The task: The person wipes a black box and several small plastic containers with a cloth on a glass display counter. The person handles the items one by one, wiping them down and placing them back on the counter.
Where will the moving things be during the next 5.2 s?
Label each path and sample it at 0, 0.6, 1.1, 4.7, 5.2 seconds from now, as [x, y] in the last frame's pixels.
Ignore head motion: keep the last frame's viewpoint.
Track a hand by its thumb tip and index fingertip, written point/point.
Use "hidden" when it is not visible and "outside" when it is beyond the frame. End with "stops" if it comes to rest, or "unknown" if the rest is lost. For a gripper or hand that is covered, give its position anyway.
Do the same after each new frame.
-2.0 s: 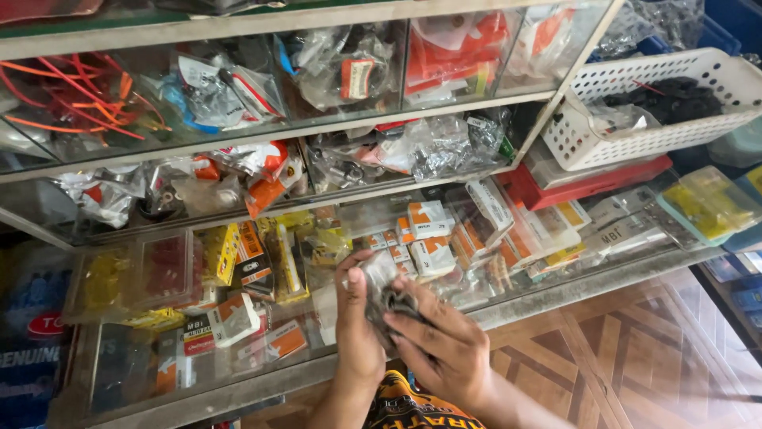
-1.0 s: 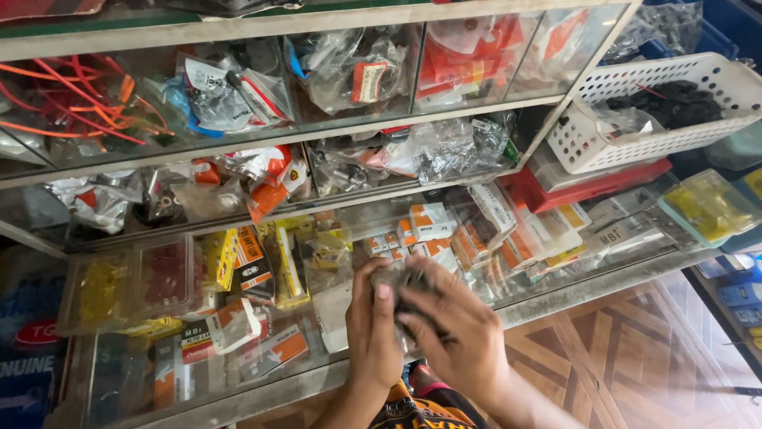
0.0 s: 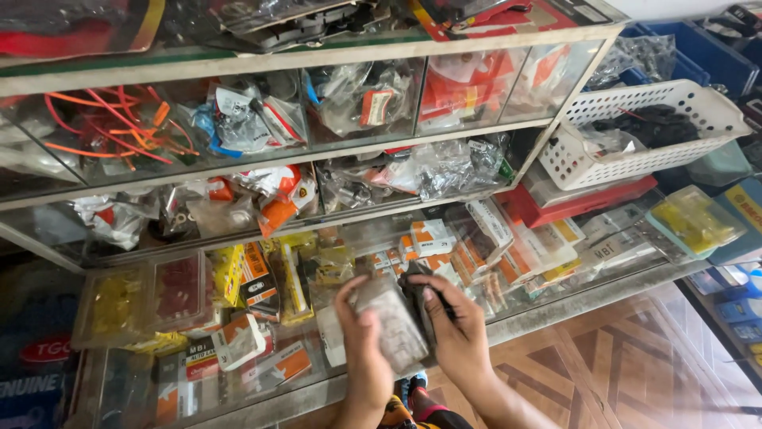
dark grey cloth: [424, 296] [433, 336] [448, 347] hidden hidden
clear plastic box of silvery parts: [391, 322] [379, 324] [393, 302] [711, 208] hidden
left hand: [370, 310]/[370, 280] [324, 310]/[352, 279] [378, 279]/[395, 270] unknown
right hand: [424, 295]/[415, 283] [396, 377]/[407, 305] [425, 360]/[449, 298] [717, 302]/[743, 285] unknown

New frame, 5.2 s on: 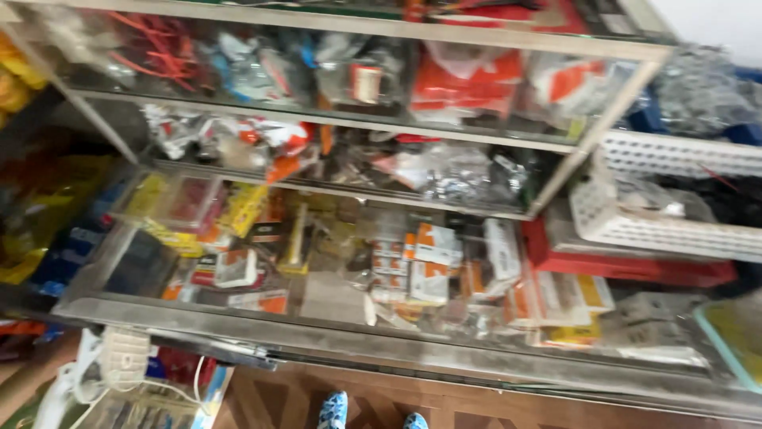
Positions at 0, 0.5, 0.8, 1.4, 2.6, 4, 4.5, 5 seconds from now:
dark grey cloth: hidden hidden [416, 370] [378, 324] [198, 275] [234, 300] [269, 299] [305, 290]
clear plastic box of red parts: [190, 200] [190, 200] [190, 200] [245, 285] [263, 306] [256, 286] [268, 294] [267, 302]

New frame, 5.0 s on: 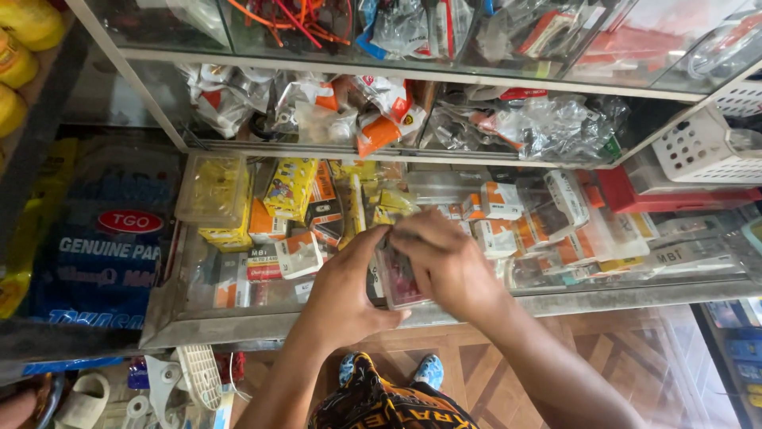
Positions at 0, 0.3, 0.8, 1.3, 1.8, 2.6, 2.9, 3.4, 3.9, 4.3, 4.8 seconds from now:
dark grey cloth: [460, 256] [462, 248] [453, 280] [402, 273] [418, 291] [451, 268] [456, 301] [471, 274] [423, 280] [401, 265] [401, 265]
clear plastic box of red parts: [402, 274] [399, 262] [401, 285] [383, 279] [395, 279] [415, 314] [395, 287] [407, 288] [375, 278] [360, 266] [365, 276]
left hand: [405, 313]/[382, 225] [404, 311]/[379, 220] [359, 267]/[392, 230] [368, 244]/[391, 236] [373, 243]/[391, 240] [393, 314]/[410, 278] [372, 277]/[386, 254] [386, 280]/[379, 249] [365, 258]/[372, 234] [345, 256]/[353, 233] [356, 261]/[352, 238]
right hand: [415, 252]/[396, 239] [474, 259]/[466, 248] [452, 286]/[451, 275] [425, 304]/[414, 294] [433, 313]/[424, 305] [456, 288]/[453, 261] [407, 322]/[440, 270] [439, 276]/[449, 253] [397, 335]/[410, 268] [386, 321]/[399, 259] [416, 289]/[404, 252]

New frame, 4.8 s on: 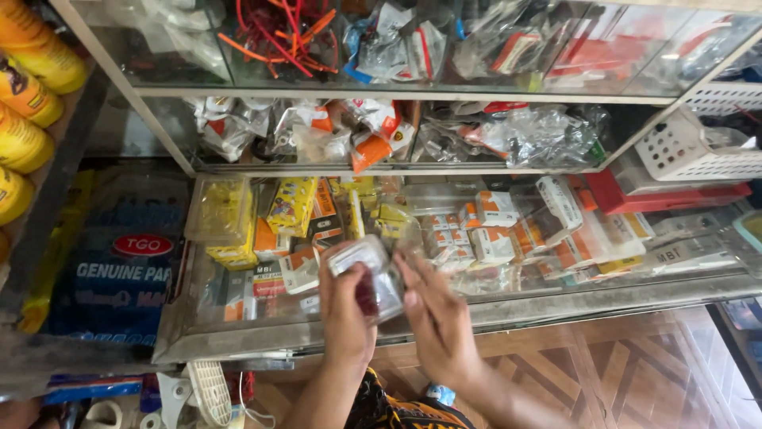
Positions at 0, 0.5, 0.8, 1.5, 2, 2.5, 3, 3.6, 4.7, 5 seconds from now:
dark grey cloth: [399, 268] [415, 329] [432, 312] [451, 306] [399, 330] [438, 285] [424, 272] [399, 290] [389, 299] [409, 273]
clear plastic box of red parts: [367, 281] [379, 285] [380, 283] [401, 288] [372, 284] [393, 310] [395, 281] [378, 295] [370, 282] [391, 307]
left hand: [357, 267]/[353, 246] [393, 283]/[362, 252] [406, 290]/[361, 261] [370, 260]/[396, 266] [330, 257]/[365, 263] [386, 301]/[381, 263] [421, 292]/[391, 243] [386, 303]/[373, 250] [380, 285]/[368, 250] [388, 281]/[386, 248]
right hand: [413, 290]/[401, 256] [415, 316]/[392, 298] [431, 309]/[421, 298] [430, 319]/[436, 305] [387, 335]/[405, 325] [447, 308]/[446, 278] [432, 321]/[429, 275] [409, 304]/[408, 277] [413, 328]/[410, 299] [427, 298]/[419, 258]

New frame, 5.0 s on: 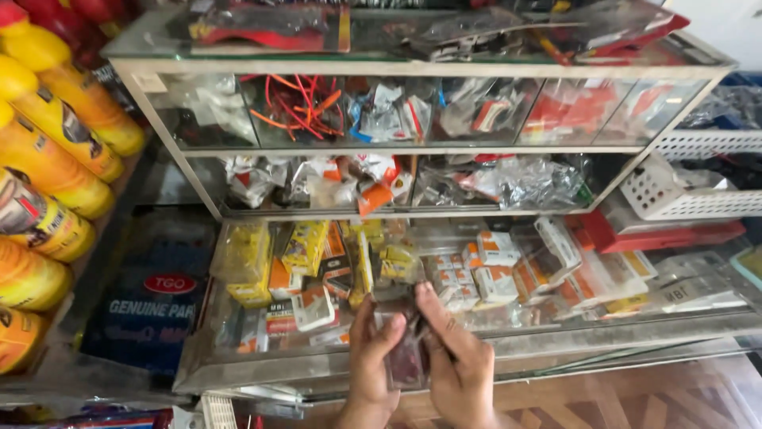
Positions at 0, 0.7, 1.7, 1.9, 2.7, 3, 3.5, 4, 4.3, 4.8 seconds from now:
dark grey cloth: [417, 312] [395, 309] [425, 304] [414, 312] [415, 303] [418, 316] [439, 312] [437, 331] [435, 339] [448, 303]
clear plastic box of red parts: [401, 346] [386, 297] [404, 315] [402, 318] [402, 320] [402, 317] [408, 321] [403, 316] [404, 318] [412, 314]
left hand: [397, 320]/[396, 290] [355, 279]/[378, 265] [371, 280]/[394, 268] [371, 282]/[396, 271] [387, 291]/[400, 276] [392, 292]/[404, 276] [403, 299]/[406, 277] [401, 298]/[398, 271] [400, 299]/[398, 273] [402, 308]/[401, 286]
right hand: [435, 337]/[425, 298] [395, 324]/[396, 304] [408, 305]/[412, 291] [403, 322]/[402, 304] [409, 327]/[399, 313] [409, 333]/[410, 318] [420, 323]/[426, 313] [419, 341]/[422, 328] [417, 346]/[420, 334] [435, 306]/[434, 284]

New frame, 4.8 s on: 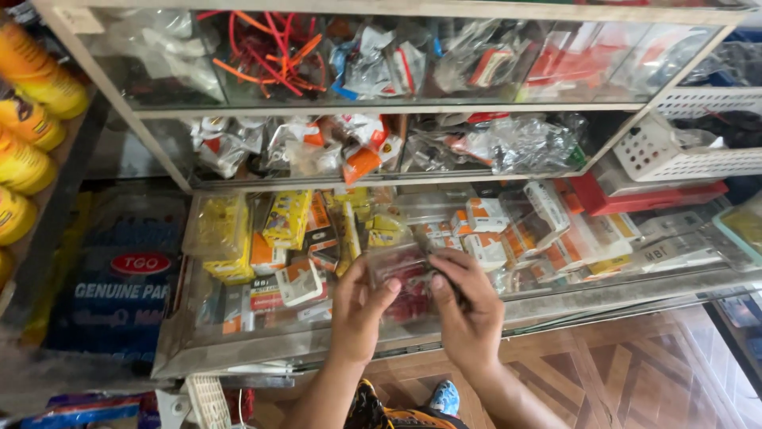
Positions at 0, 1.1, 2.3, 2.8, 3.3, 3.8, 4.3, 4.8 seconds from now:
dark grey cloth: [446, 276] [610, 326] [728, 299] [722, 297] [709, 288] [577, 297] [506, 278] [398, 294]
clear plastic box of red parts: [401, 284] [476, 327] [655, 245] [655, 245] [655, 245] hidden hidden hidden
clear plastic box of yellow parts: [217, 225] hidden hidden hidden hidden [250, 218] [332, 247] [395, 256]
left hand: [398, 283]/[395, 260] [522, 280]/[552, 275] [467, 257]/[458, 253] [473, 255]/[465, 253] [422, 256]/[412, 259] [262, 236]/[208, 210] [355, 298]/[306, 218] [395, 323]/[388, 233]
right hand: [433, 280]/[431, 257] [617, 331]/[560, 276] [755, 272]/outside [737, 274]/[761, 263] [691, 270]/[703, 252] [589, 276]/[587, 264] [495, 290]/[501, 249] [396, 310]/[389, 292]

